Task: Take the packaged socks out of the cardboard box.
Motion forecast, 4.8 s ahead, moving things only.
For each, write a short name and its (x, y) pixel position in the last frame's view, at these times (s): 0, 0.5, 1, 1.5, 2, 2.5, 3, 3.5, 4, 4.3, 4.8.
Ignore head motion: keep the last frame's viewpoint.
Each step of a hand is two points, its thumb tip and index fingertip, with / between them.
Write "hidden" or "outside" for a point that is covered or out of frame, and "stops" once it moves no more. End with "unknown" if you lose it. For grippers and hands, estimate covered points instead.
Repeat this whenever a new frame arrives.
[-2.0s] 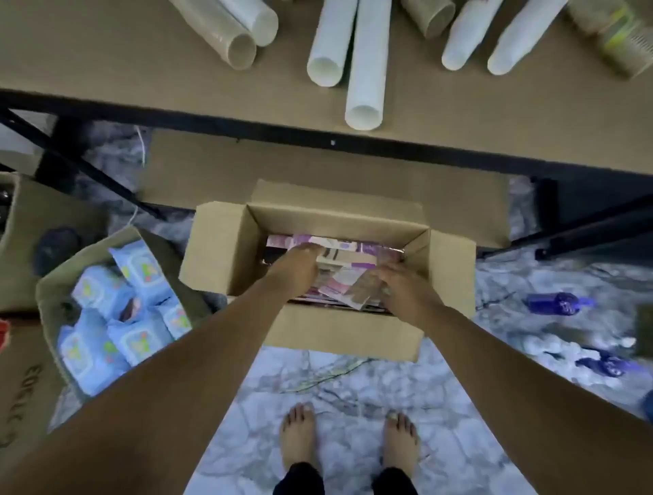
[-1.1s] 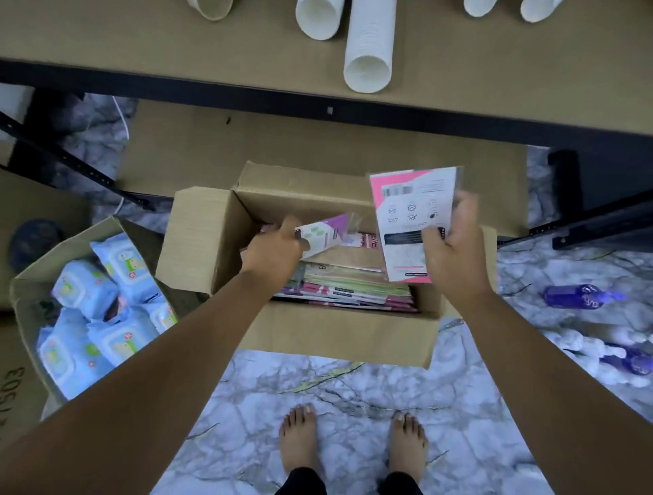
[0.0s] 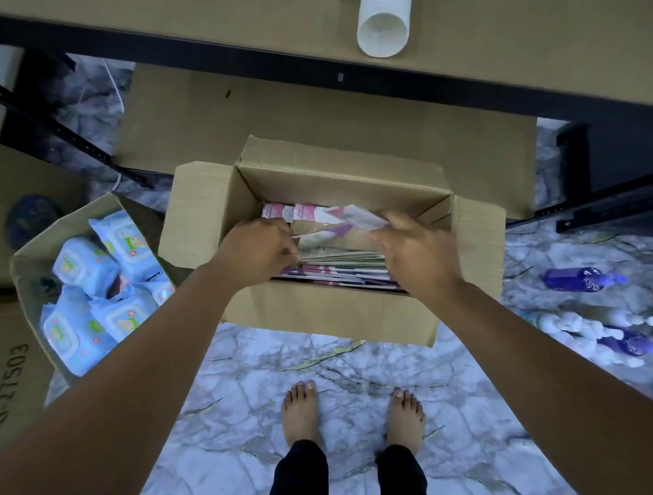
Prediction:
pink-label beige sock pack: (362, 217) (341, 222) (342, 246) (339, 235) (438, 161) hidden hidden hidden hidden hidden hidden
purple-label beige sock pack: (321, 236) (317, 212) (328, 240) (325, 221) (310, 122) hidden hidden hidden hidden hidden hidden
pale green liner sock pack: hidden (324, 251) (325, 258) (328, 252) (405, 212) hidden hidden hidden hidden hidden hidden
left hand: (299, 254)/(295, 260) (293, 239)/(284, 246) (310, 257)/(301, 268) (288, 244)/(284, 254) (214, 229)/(253, 209) unknown
right hand: (401, 248)/(372, 237) (352, 262)/(360, 236) (355, 258)/(353, 251) (369, 252)/(358, 237) (501, 236)/(498, 193) unknown

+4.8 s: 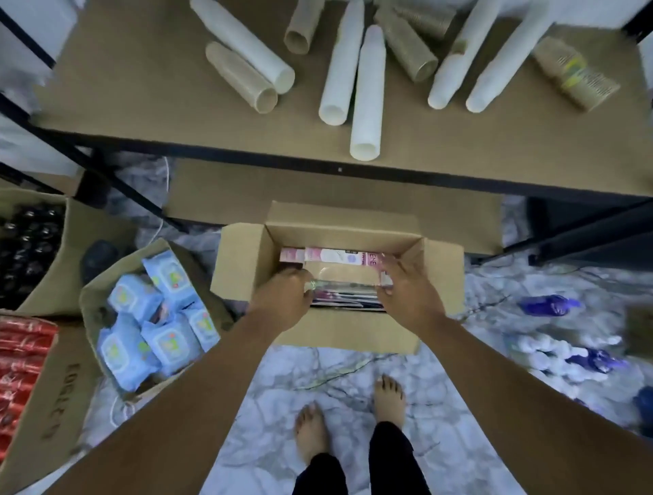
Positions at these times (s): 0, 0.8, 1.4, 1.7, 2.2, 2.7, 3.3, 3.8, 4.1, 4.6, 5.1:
teal and purple sock pack bundle: hidden (335, 297) (334, 298) (337, 298) (336, 290) (328, 286) hidden hidden hidden outside hidden
pink and green sock pack bundle: hidden (348, 285) (345, 282) (347, 277) (352, 258) (359, 240) hidden hidden outside outside hidden
left hand: (308, 289)/(311, 278) (317, 297)/(308, 272) (313, 292)/(321, 292) (321, 307)/(323, 297) (309, 296)/(312, 285) (292, 292)/(305, 278) unknown
right hand: (381, 291)/(381, 270) (369, 295)/(365, 286) (367, 288)/(360, 284) (365, 289)/(366, 286) (374, 277)/(372, 267) (394, 277)/(383, 251) unknown

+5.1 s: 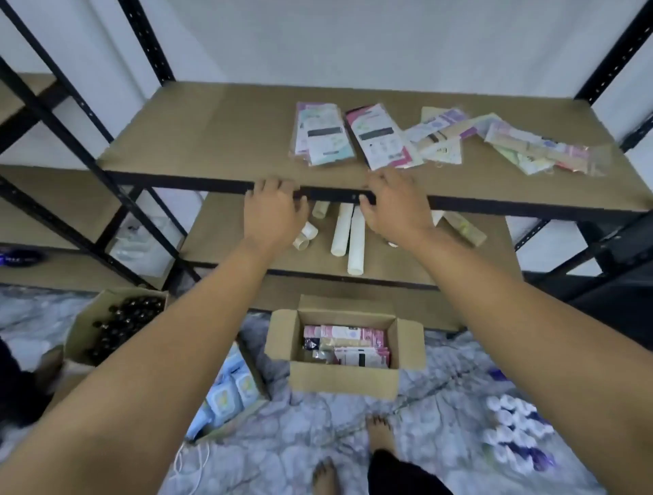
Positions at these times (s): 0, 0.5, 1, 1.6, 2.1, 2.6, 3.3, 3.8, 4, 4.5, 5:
pink-label beige sock pack bundle: (349, 336) (349, 336) (349, 336) (355, 341) (354, 342) (346, 338) (322, 282) (279, 144) (287, 110) (305, 122) (309, 118)
pink-label black sock pack bundle: (361, 357) (361, 357) (353, 360) (351, 365) (352, 363) (352, 358) (373, 293) (381, 170) (377, 138) (364, 130) (368, 117)
left hand: (300, 200)/(292, 194) (302, 328)/(298, 324) (322, 348)/(323, 337) (341, 342)/(332, 337) (342, 340)/(338, 338) (333, 336)/(329, 332) (296, 292)/(294, 280) (257, 166)/(247, 157) (265, 126)/(255, 123) (281, 130)/(258, 124) (303, 146)/(294, 134)
right hand: (366, 197)/(369, 189) (359, 336)/(359, 325) (362, 358)/(361, 345) (363, 359)/(357, 357) (362, 361)/(361, 358) (363, 357)/(359, 352) (394, 306)/(397, 292) (387, 161)/(396, 148) (384, 123)/(390, 118) (370, 122)/(388, 116) (358, 140)/(365, 128)

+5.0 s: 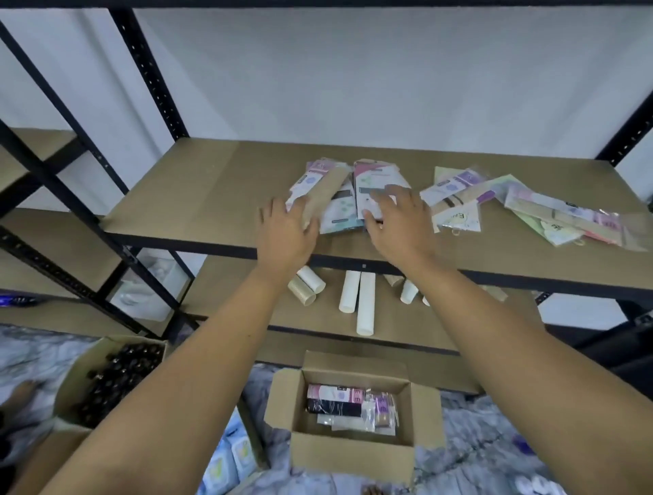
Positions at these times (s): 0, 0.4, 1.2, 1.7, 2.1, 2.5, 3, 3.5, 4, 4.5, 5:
pink-label beige sock pack bundle: (318, 190) (301, 206) stops
black and cream sock pack bundle: (338, 402) (338, 402) (343, 404) (342, 420) (346, 426) (348, 435) (349, 420) (338, 411) (315, 320) (291, 244) (257, 199)
beige and green sock pack bundle: hidden hidden (379, 417) (383, 436) (383, 430) (370, 415) (353, 397) (368, 386) (411, 299) (378, 213) (317, 182)
left hand: (311, 217)/(302, 203) (298, 371)/(299, 362) (333, 408)/(332, 393) (336, 424)/(337, 399) (334, 430)/(334, 409) (331, 431)/(334, 424) (334, 420)/(338, 415) (317, 414)/(326, 406) (277, 370)/(263, 366) (295, 242)/(287, 232) (259, 187)/(250, 188)
right hand: (370, 212)/(377, 198) (371, 386)/(371, 374) (371, 423)/(377, 406) (371, 439)/(375, 406) (383, 423)/(384, 418) unknown

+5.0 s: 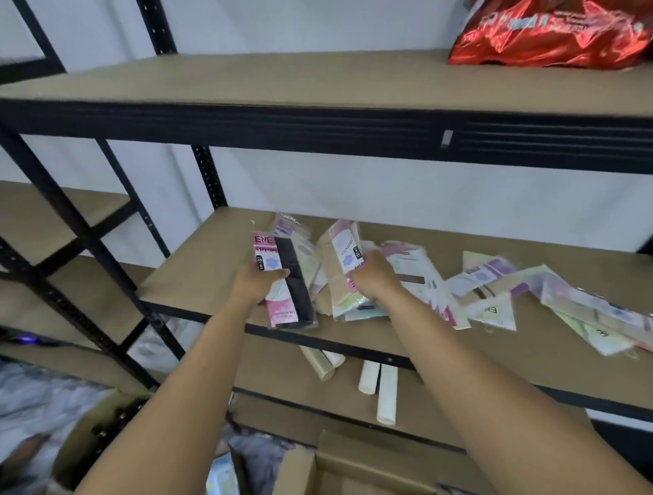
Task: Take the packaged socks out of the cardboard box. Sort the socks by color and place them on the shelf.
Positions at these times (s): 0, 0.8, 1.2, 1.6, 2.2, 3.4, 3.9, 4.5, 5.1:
pink-label beige sock pack: (600, 311) (600, 311) (600, 311) (600, 311) (638, 337) (647, 314) (648, 307) (651, 312) (651, 312)
pale green liner sock pack: (587, 327) (587, 327) (587, 327) (587, 327) (572, 295) (558, 301) (567, 300) (580, 294) (580, 294)
left hand: (289, 272)/(281, 270) (302, 277)/(292, 276) (422, 299)/(422, 295) (534, 303)/(536, 299) (555, 275)/(547, 280) (555, 305)/(542, 279) (554, 301)/(538, 277) (449, 301)/(402, 270) (464, 308)/(403, 271)
right hand: (351, 277)/(352, 269) (348, 287)/(353, 277) (480, 349)/(480, 341) (607, 355)/(609, 352) (612, 328)/(629, 337) (630, 328)/(625, 306) (629, 318)/(627, 300) (481, 315)/(477, 306) (477, 317)/(453, 302)

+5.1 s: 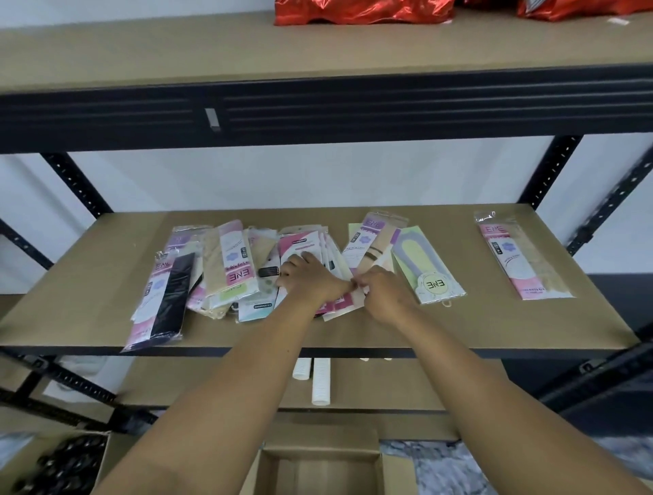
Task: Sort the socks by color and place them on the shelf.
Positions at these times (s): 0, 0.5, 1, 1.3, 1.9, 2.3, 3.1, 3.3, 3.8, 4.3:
pale green liner sock pack: (424, 265) (424, 265) (424, 265) (424, 265) (424, 265) (424, 265) (424, 265) (424, 265) (424, 265) (398, 257)
pink-label black sock pack bundle: (305, 263) (280, 267) (344, 266) (353, 280) (340, 283) (338, 282) (342, 271) (342, 271) (342, 271) (320, 273)
single pink-label black sock pack: hidden hidden (344, 252) (360, 269) (374, 276) (377, 276) (479, 268) (465, 262) (447, 255) (452, 261)
left hand: (359, 286)/(301, 257) (283, 253)/(282, 257) (335, 268)/(341, 259) (332, 277)/(333, 267) (333, 280)/(320, 258) (350, 287)/(337, 266) (424, 287)/(420, 261) (408, 286)/(407, 260) (399, 284)/(399, 259) (351, 290)/(295, 250)
right hand: (372, 292)/(351, 281) (375, 294)/(354, 280) (348, 261)/(363, 257) (370, 287)/(386, 270) (385, 288)/(397, 270) (395, 288)/(399, 265) (459, 294)/(501, 262) (446, 286)/(484, 259) (433, 271)/(460, 255) (392, 284)/(399, 272)

